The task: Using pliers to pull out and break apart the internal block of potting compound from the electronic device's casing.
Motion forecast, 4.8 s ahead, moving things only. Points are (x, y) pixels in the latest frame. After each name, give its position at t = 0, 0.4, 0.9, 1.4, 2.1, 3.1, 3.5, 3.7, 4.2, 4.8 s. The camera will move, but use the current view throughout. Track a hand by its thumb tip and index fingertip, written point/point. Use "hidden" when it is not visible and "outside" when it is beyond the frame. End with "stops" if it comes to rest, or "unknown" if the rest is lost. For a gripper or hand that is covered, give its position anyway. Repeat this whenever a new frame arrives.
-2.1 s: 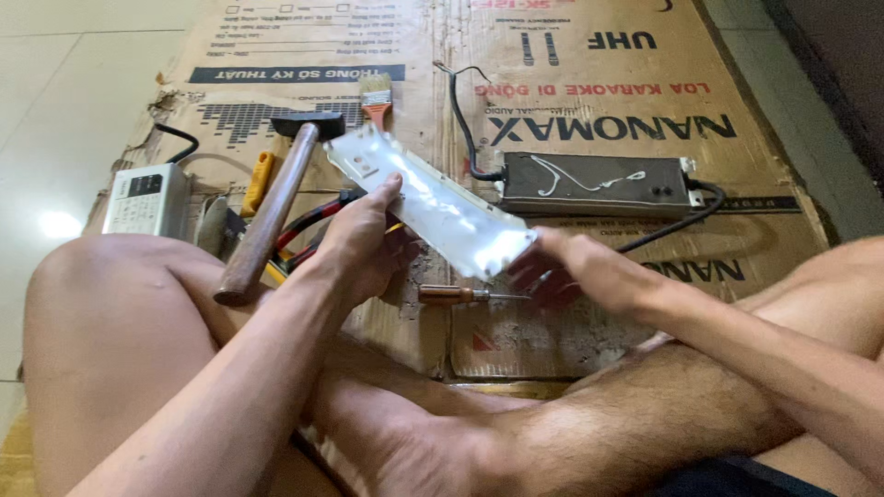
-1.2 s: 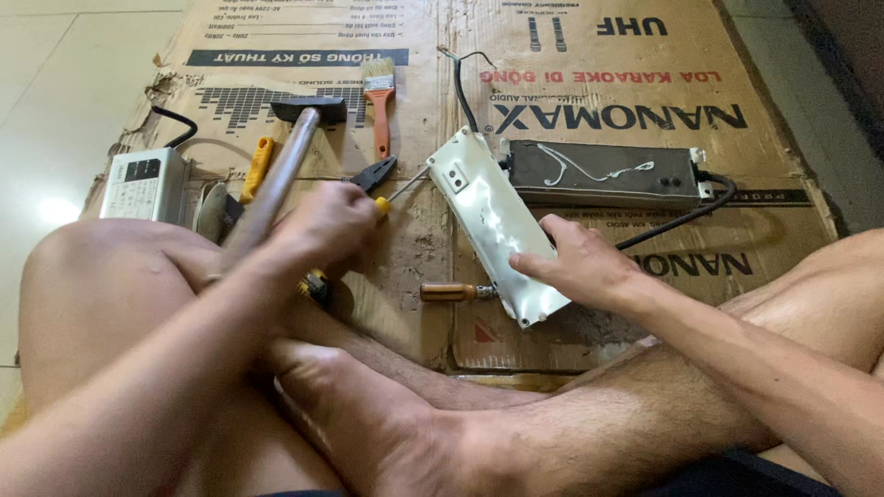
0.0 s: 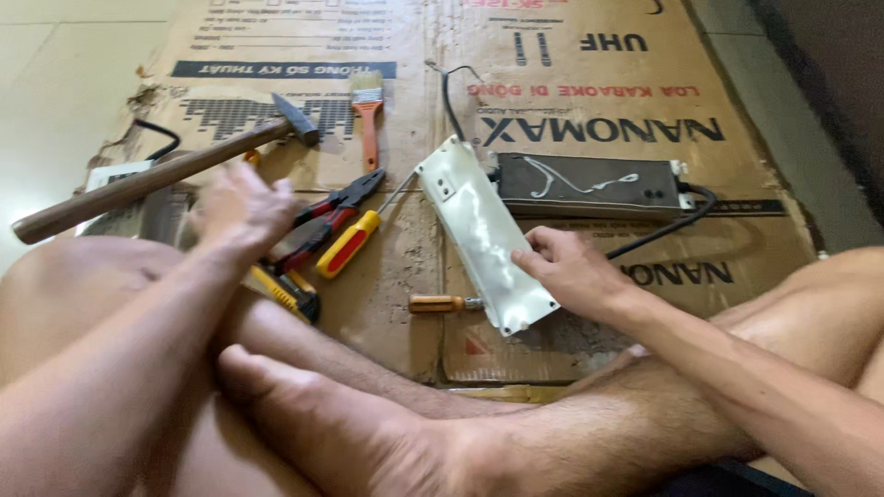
silver metal cover plate: (486, 235) (476, 234) (472, 241) (471, 231) (458, 197) (464, 212) (445, 229) (438, 236) (442, 237) (447, 240)
yellow-handled kitchen knife: (253, 160) (284, 186) (423, 284) (375, 200) (397, 231) (377, 207) (362, 213) (328, 217) (346, 251) (348, 240)
left hand: (288, 180)/(249, 176) (276, 210)/(268, 200) (394, 303)/(425, 286) (369, 231)/(397, 180) (426, 252)/(414, 251) (382, 210)/(368, 212) (370, 235)/(361, 220) (367, 200)/(333, 240) (392, 257)/(368, 273) (377, 258)/(368, 257)
right hand: (519, 254)/(515, 258) (515, 249)/(505, 251) (522, 242)/(516, 255) (503, 254)/(508, 247) (443, 248)/(451, 249) (507, 263)/(505, 266) (505, 270)/(517, 287) (497, 306)/(501, 321) (474, 315)/(495, 255) (463, 314)/(499, 256)

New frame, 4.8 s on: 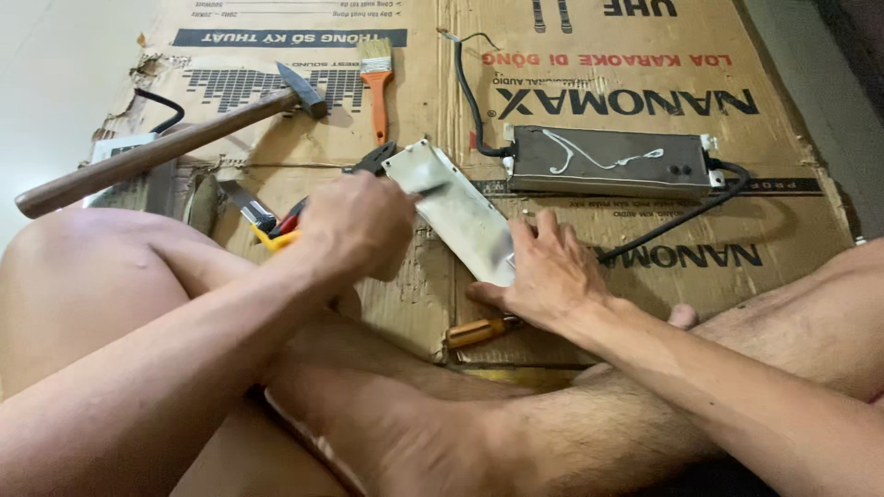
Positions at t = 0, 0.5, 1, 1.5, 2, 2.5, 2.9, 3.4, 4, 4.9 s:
silver metal cover plate: (459, 218) (460, 218) (462, 218) (468, 218) (473, 227) (481, 233) (512, 237) (493, 252) (492, 232) (503, 275)
yellow-handled kitchen knife: (356, 217) (355, 205) (375, 209) (348, 192) (353, 168) (334, 217) (275, 234) hidden hidden (336, 236)
left hand: (386, 236)/(376, 235) (393, 206)/(372, 212) (377, 228)/(376, 234) (415, 188)/(398, 200) (417, 176)/(407, 184) (402, 204)/(385, 225) (426, 163)/(425, 187) (409, 194)/(414, 180) (357, 129)/(369, 143) (401, 224)/(393, 232)
right hand: (475, 294)/(513, 235) (471, 292)/(512, 235) (475, 289)/(511, 234) (496, 274)/(508, 235) (455, 294)/(500, 231) (514, 307)/(534, 245) (531, 316)/(573, 244) (539, 334)/(556, 243) (533, 329)/(564, 233) (528, 354)/(562, 279)

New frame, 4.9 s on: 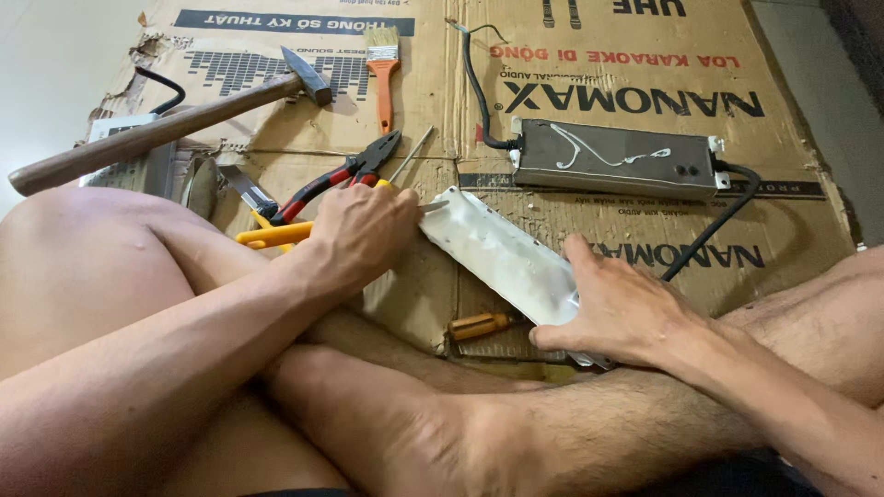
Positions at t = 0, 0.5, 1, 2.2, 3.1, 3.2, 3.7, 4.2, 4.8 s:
silver metal cover plate: (508, 268) (510, 266) (505, 259) (503, 258) (506, 259) (502, 260) (506, 259) (507, 256) (505, 246)
yellow-handled kitchen knife: (338, 224) (336, 221) (341, 219) (337, 221) (339, 226) (335, 221) (340, 227) (347, 226) (359, 229)
left hand: (405, 214)/(397, 222) (406, 208)/(402, 223) (400, 209)/(392, 225) (398, 209)/(389, 224) (406, 224)/(397, 240) (400, 210)/(384, 227) (407, 220)/(396, 236) (420, 221)/(401, 238) (439, 206)/(415, 234)
right hand: (532, 348)/(567, 274) (534, 351)/(573, 275) (529, 333)/(565, 261) (521, 340)/(561, 264) (520, 335)/(561, 262) (517, 338)/(561, 263) (515, 336)/(561, 264) (520, 329)/(560, 259) (509, 315)/(556, 245)

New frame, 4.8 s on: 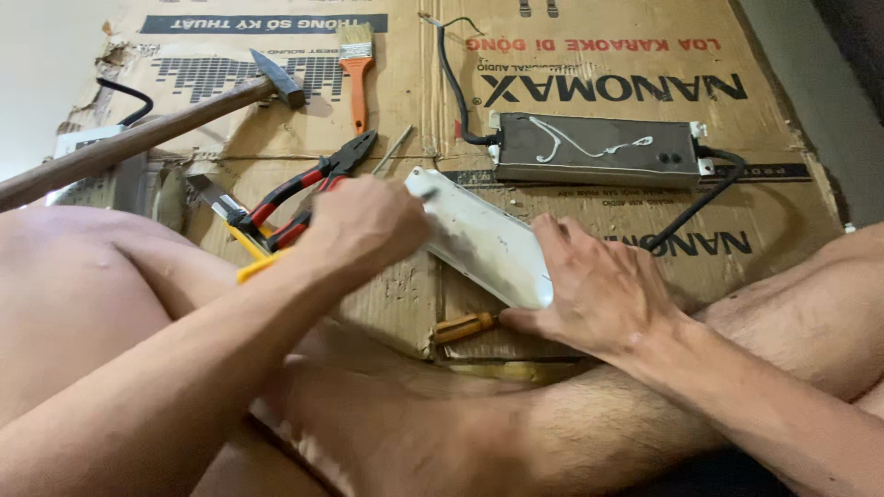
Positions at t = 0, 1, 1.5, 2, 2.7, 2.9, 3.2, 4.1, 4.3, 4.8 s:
silver metal cover plate: (488, 246) (491, 256) (489, 255) (492, 252) (468, 238) (465, 243) (506, 255) (507, 259) (482, 244) (469, 231)
yellow-handled kitchen knife: (338, 235) (346, 256) (339, 234) (343, 232) (323, 244) (316, 243) (286, 242) (322, 238) (314, 227) (305, 227)
left hand: (419, 208)/(398, 237) (438, 217)/(407, 233) (415, 201)/(396, 223) (427, 209)/(405, 225) (414, 209)/(379, 234) (391, 219)/(373, 233) (380, 217)/(345, 230) (394, 217)/(382, 209) (392, 198)/(372, 186) (371, 196)/(351, 192)
right hand: (494, 316)/(539, 242) (545, 290)/(528, 246) (541, 315)/(529, 258) (506, 311)/(531, 249) (491, 298)/(511, 230) (471, 276)/(518, 210) (553, 257)/(589, 268) (559, 287)/(547, 238) (525, 288)/(525, 276) (505, 323)/(492, 294)

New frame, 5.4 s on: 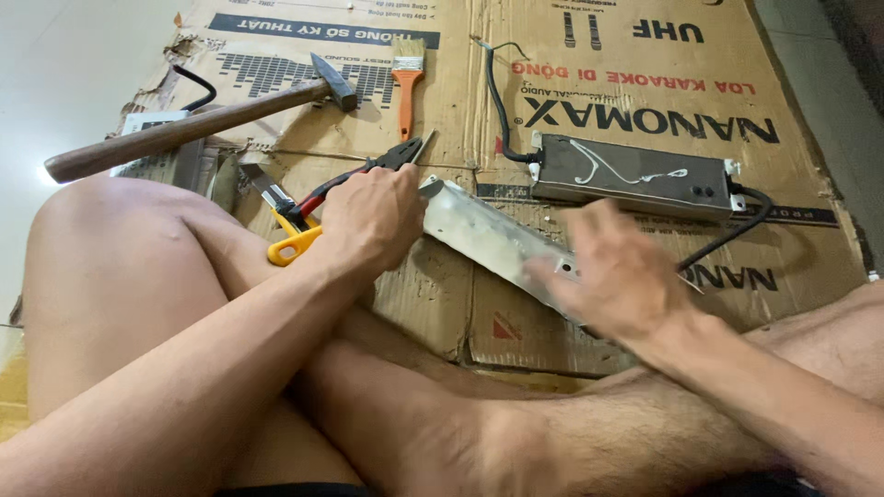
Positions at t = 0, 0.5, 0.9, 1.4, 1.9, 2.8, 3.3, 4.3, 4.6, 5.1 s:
yellow-handled kitchen knife: (352, 224) (371, 244) (381, 252) (365, 261) (404, 245) (331, 215) (309, 204) (362, 175) stops
amber-handled screwdriver: (670, 273) (670, 273) (670, 273) (670, 273) (670, 273) (567, 224) (520, 239) (600, 238) stops
yellow and black utility knife: (285, 211) (285, 211) (285, 211) (285, 211) (285, 211) (285, 211) (285, 211) (341, 113) (360, 215) (383, 217)
left hand: (411, 203)/(402, 200) (438, 232)/(429, 239) (446, 249)/(429, 257) (450, 247)/(429, 247) (456, 240)/(443, 248) (418, 200)/(411, 170) (388, 178)/(379, 174) (367, 71)/(368, 115) (440, 198)/(421, 211) (459, 201)/(433, 218)
right hand: (538, 273)/(565, 228) (499, 303)/(533, 245) (501, 302)/(532, 248) (478, 271)/(510, 231) (473, 257)/(502, 228) (574, 249)/(576, 224) (527, 252)/(506, 232) (484, 307)/(523, 257) (480, 301)/(526, 243) (500, 283)/(525, 243)

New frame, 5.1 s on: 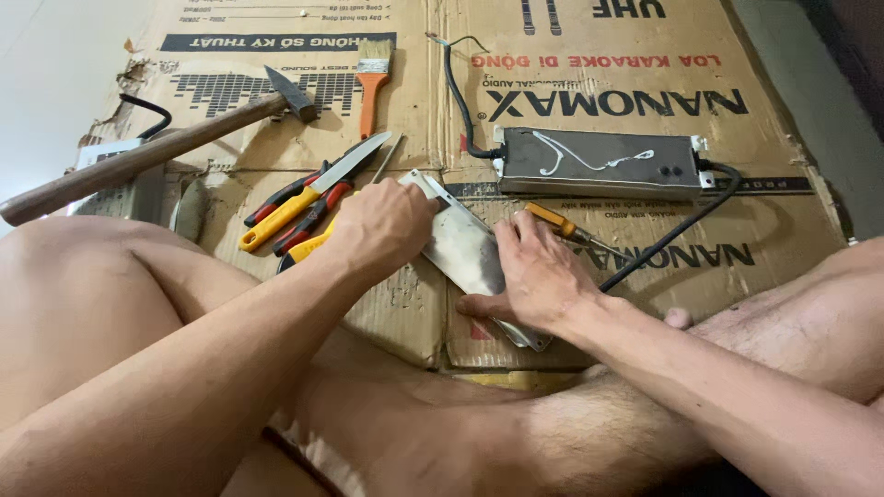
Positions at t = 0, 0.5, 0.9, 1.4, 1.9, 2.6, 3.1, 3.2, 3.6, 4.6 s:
yellow and black utility knife: (345, 232) (340, 235) (341, 234) (344, 237) (344, 236) (328, 239) (328, 253) (323, 252) (327, 258) (318, 244)
left hand: (428, 206)/(405, 225) (413, 209)/(401, 225) (414, 200)/(397, 222) (418, 210)/(403, 229) (421, 206)/(402, 230) (413, 222)/(388, 242) (418, 230)/(398, 246) (412, 218)/(390, 234) (418, 226)/(399, 244) (408, 231)/(394, 242)
right hand: (475, 286)/(497, 242) (492, 280)/(493, 241) (457, 310)/(499, 245) (455, 307)/(497, 242) (456, 303)/(500, 241) (459, 307)/(496, 239) (444, 304)/(497, 238) (451, 307)/(500, 240) stops

